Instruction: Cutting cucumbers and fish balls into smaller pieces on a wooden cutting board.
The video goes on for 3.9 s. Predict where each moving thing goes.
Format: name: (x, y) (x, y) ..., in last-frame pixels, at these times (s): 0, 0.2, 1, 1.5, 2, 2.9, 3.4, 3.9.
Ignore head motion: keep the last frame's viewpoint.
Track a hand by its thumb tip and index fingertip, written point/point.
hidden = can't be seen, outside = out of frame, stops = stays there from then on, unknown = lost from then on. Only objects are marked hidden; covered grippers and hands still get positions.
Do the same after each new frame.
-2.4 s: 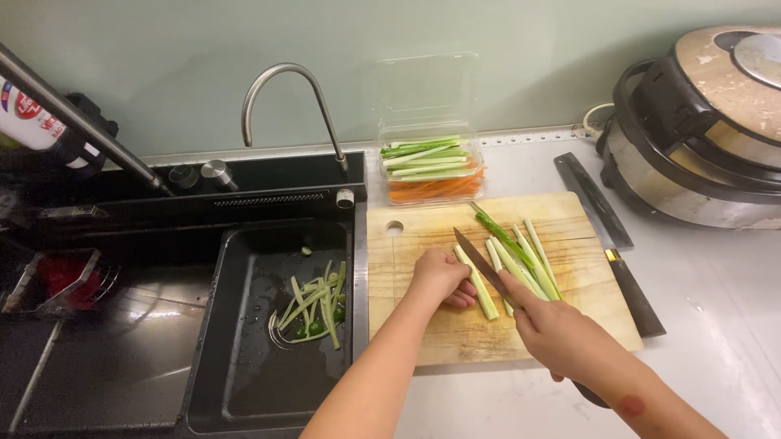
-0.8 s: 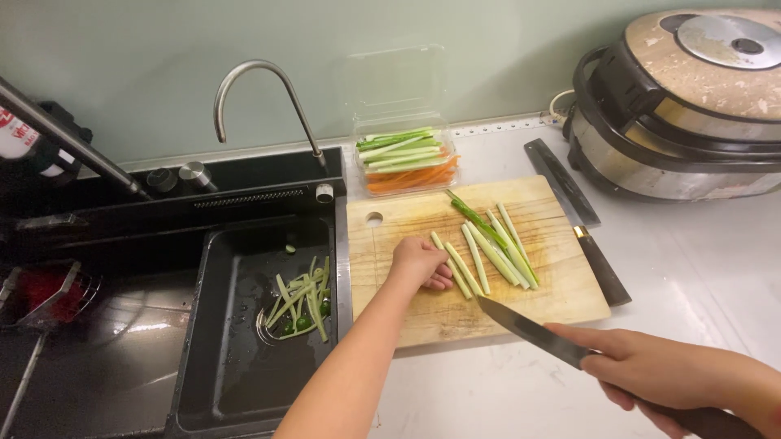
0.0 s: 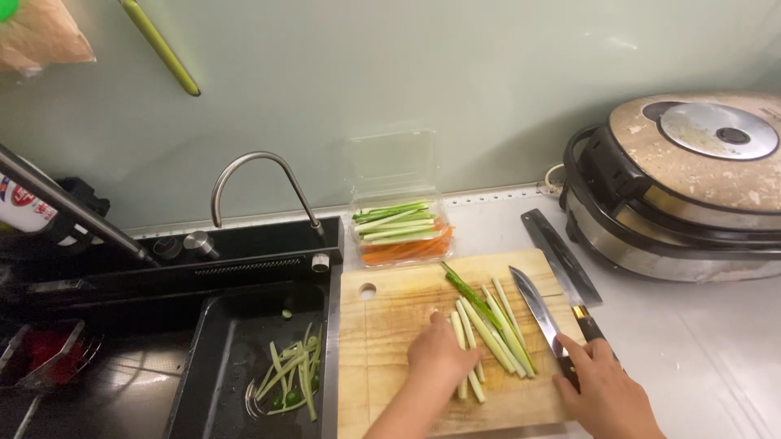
pointed knife with wooden handle: (555, 341) (539, 319) stops
bunch of cucumber sticks: (492, 327) (492, 331) (474, 318) (470, 302) (487, 296) (468, 278) (414, 207) (393, 216)
left hand: (477, 348)/(440, 326) (474, 352)/(452, 320) (445, 304)/(427, 289) (460, 271)/(472, 248) (437, 267)/(429, 224) (444, 282)/(453, 233) (368, 222)/(369, 200) (378, 235)/(363, 210)
right hand: (558, 378)/(564, 339) (525, 336)/(524, 311) (477, 334)/(479, 304) (457, 320)/(461, 292) (470, 299)/(471, 286) (470, 265)/(453, 270) (410, 229)/(407, 210) (399, 227)/(398, 203)

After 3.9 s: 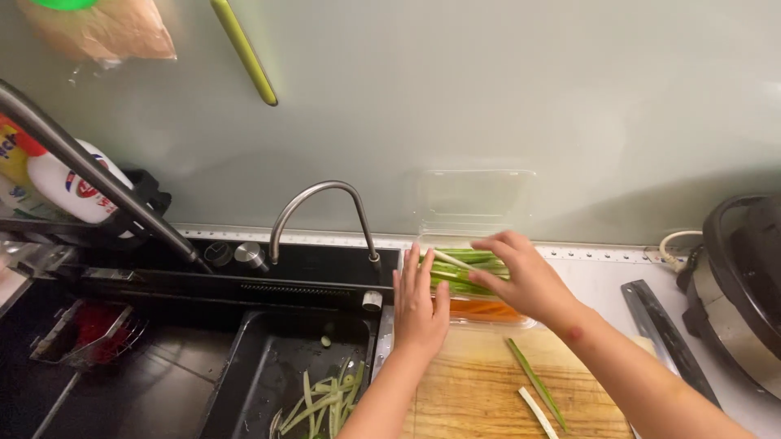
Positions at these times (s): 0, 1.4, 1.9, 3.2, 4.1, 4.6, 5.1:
green-skinned cucumber stick: (536, 382) (494, 414) (486, 422) hidden hidden hidden hidden
pale cucumber stick: (538, 413) (550, 390) hidden hidden hidden hidden hidden
clear clamshell box with carrot sticks: (473, 287) (465, 282) (468, 286) (477, 281) (467, 279) (490, 286) (479, 295)
left hand: (443, 283)/(429, 249) (418, 285)/(406, 254) (448, 294)/(446, 255) (450, 282)/(394, 235) (428, 273)/(423, 242) (448, 280)/(438, 249) (561, 382)/(573, 340)
right hand: (471, 280)/(474, 249) (524, 428)/(515, 404) (508, 430)/(503, 410) (540, 206)/(532, 228) (508, 276)/(509, 279) (540, 280)/(543, 285) (606, 330)/(603, 310)

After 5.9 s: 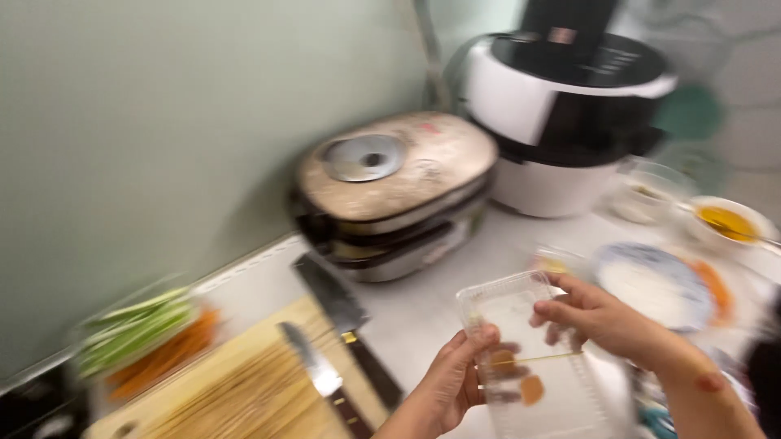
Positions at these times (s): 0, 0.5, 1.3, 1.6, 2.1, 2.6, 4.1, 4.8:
clear clamshell box with carrot slices: (531, 360) (455, 362) (401, 314) (401, 279) (399, 252) (387, 239) (382, 235) (389, 241)
yellow rubber band: (537, 357) (501, 404) hidden hidden hidden hidden hidden hidden
round carrot slice: hidden hidden hidden (388, 296) (382, 246) (374, 272) (370, 252) (367, 251)
left hand: (493, 325)/(499, 330) (430, 332)/(431, 335) (368, 322)/(376, 318) (369, 292)/(368, 292) (326, 242)/(360, 255) (357, 269)/(331, 243) (351, 270)/(344, 223) (353, 269)/(349, 229)
right hand: (538, 304)/(530, 288) (494, 377)/(502, 370) (554, 376)/(559, 370) (545, 332)/(547, 308) (427, 248)/(422, 241) (419, 258)/(460, 241) (401, 228)/(406, 224) (366, 255)/(363, 248)

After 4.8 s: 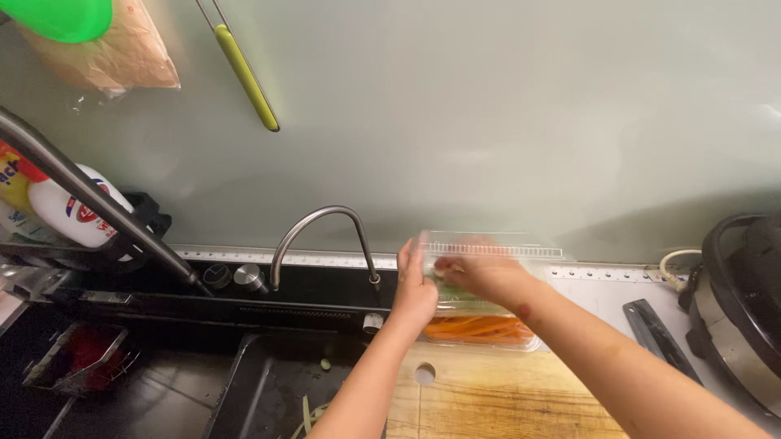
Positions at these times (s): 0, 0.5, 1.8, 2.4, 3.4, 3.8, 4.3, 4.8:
clear clamshell box with carrot slices: (482, 271) (487, 267) hidden (497, 317) stops
round carrot slice: (444, 268) hidden hidden (532, 307) stops
left hand: (421, 283)/(425, 233) (424, 280)/(427, 236) outside outside outside outside outside outside
right hand: (443, 275)/(439, 263) (512, 269)/(512, 268) outside outside outside outside outside outside

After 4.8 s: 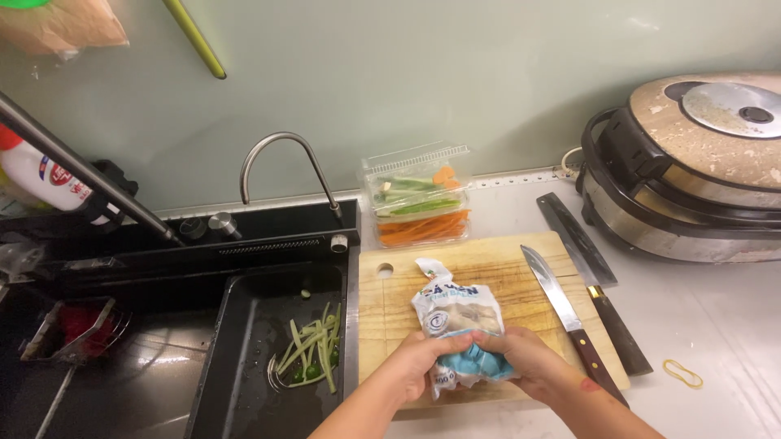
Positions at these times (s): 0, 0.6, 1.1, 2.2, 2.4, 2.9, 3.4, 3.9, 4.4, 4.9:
pointed knife with wooden handle: (570, 322) (570, 322) (570, 322) (570, 322) (570, 322) (570, 322) (570, 322) (586, 322) (588, 308) (582, 321)
blue and white fish ball bag: (461, 329) (465, 342) (466, 350) (481, 380) (484, 379) (583, 354) (694, 317) stops
pile of fish balls: (467, 317) (469, 319) (456, 289) (453, 302) stops
single fish ball: hidden hidden hidden hidden hidden (466, 349) (471, 350) (496, 322) (520, 295) (521, 290)
left hand: (463, 330)/(468, 336) (439, 318)/(449, 337) (450, 328)/(453, 339) (443, 336)/(455, 357) (448, 344)/(455, 358) (446, 330)/(454, 348) (479, 360)/(463, 339) (499, 364)/(497, 355) (531, 306)/(520, 292) (523, 291)/(515, 288)
right hand: (478, 330)/(472, 334) (470, 338)/(470, 357) (467, 342)/(462, 352) (470, 350)/(466, 359) (474, 330)/(471, 344) (562, 316)/(566, 333) (654, 312)/(696, 265) (578, 357)/(586, 333) (573, 344)/(571, 326) (565, 351)/(570, 348)

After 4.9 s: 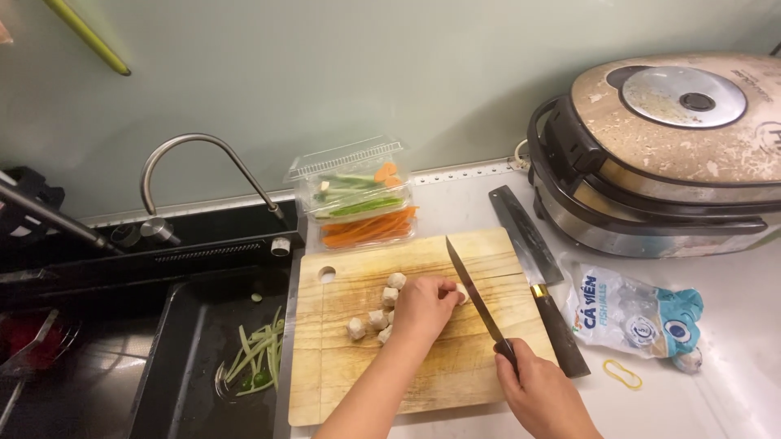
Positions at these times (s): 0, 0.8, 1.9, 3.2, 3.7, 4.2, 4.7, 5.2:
pointed knife with wooden handle: (498, 337) (477, 329) (472, 342) (514, 331) (500, 324) (523, 348) (540, 327) (484, 327)
single fish ball: (460, 294) (458, 292) (451, 293) (475, 285) (475, 281) (467, 294) (460, 289) (452, 284)
left hand: (461, 295)/(455, 292) (460, 295)/(454, 294) (443, 296)/(435, 295) (472, 281)/(462, 286) (473, 286)/(461, 287) (468, 304)/(461, 276) (514, 333)/(512, 310) (448, 271)/(465, 259)
right hand: (501, 357)/(508, 352) (482, 340)/(502, 346) (478, 357)/(498, 363) (510, 351)/(527, 371) (495, 337)/(508, 359) (523, 364)/(536, 389) (536, 333)/(549, 356) (499, 345)/(498, 362)

